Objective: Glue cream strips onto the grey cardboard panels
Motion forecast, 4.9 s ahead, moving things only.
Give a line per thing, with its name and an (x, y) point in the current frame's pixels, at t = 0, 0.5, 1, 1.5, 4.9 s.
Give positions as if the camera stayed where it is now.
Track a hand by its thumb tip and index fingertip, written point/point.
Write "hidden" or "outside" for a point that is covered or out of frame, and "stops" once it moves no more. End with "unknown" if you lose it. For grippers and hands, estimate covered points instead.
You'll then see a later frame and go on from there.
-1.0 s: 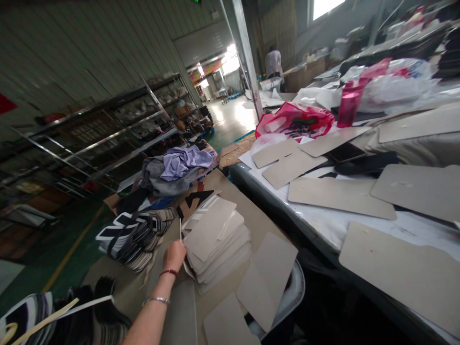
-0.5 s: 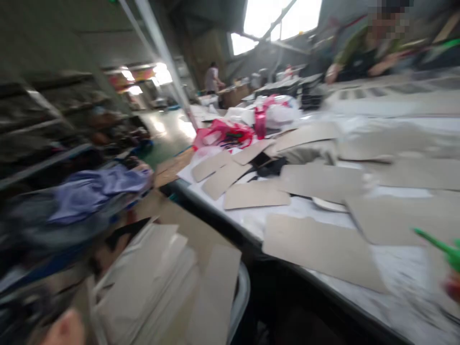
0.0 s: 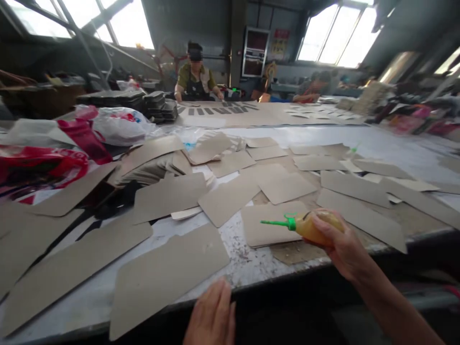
glue bottle with green nozzle: (315, 227) (307, 220) (294, 216) (292, 212) (368, 230)
right hand: (314, 218)/(316, 213) (303, 217)/(311, 209) (291, 215)/(298, 206) (287, 213)/(293, 201) (362, 225)/(369, 218)

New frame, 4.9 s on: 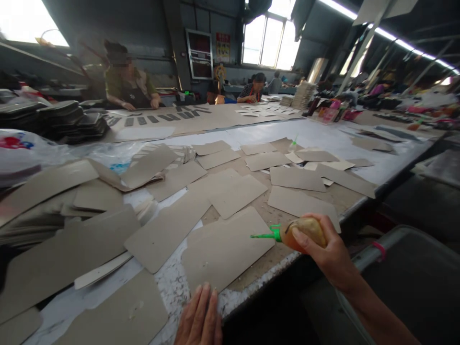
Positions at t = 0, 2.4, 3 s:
glue bottle with green nozzle: (300, 234) (279, 222) (266, 225)
left hand: (210, 317)/(217, 298) (231, 297)/(233, 285) (242, 290)/(238, 270)
right hand: (294, 231)/(301, 220) (276, 217)/(283, 212) (262, 225)/(268, 214)

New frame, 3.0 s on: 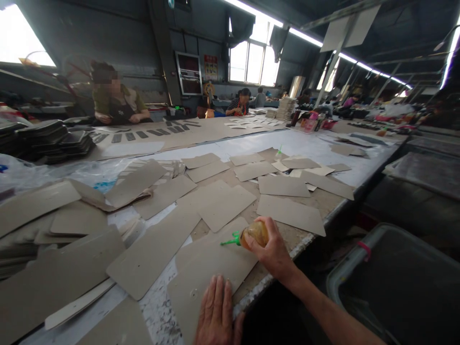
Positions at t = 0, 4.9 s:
left hand: (234, 308)/(229, 285) (270, 131)/(268, 131)

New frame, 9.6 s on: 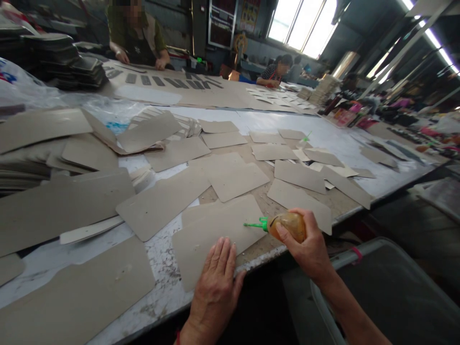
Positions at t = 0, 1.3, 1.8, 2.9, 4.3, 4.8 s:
glue bottle with green nozzle: (286, 227) (217, 240) (252, 226) (287, 224) (311, 238) (329, 255)
left hand: (239, 269)/(236, 247) (233, 284)/(237, 262) (231, 283)/(237, 261) (231, 266)/(231, 247) (216, 265)/(230, 249) unknown
right hand: (279, 226)/(288, 213) (213, 241)/(222, 222) (245, 224)/(256, 211) (288, 216)/(289, 213) (314, 227)/(312, 224) (338, 246)/(326, 241)

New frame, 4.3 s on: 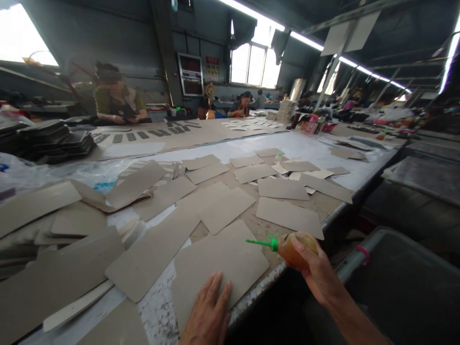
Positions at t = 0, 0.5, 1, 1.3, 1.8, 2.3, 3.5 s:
glue bottle with green nozzle: (296, 250) (315, 262) (327, 270) (341, 275) (295, 258) (236, 258) (219, 261)
grey cardboard panel: (219, 271) (219, 271) (219, 271) (227, 267) (241, 321) (239, 330) (237, 329)
right hand: (294, 238)/(295, 235) (318, 251)/(312, 248) (329, 256)/(322, 253) (341, 260)/(333, 256) (293, 252)/(294, 241) (230, 257)/(240, 240) (213, 263)/(219, 243)

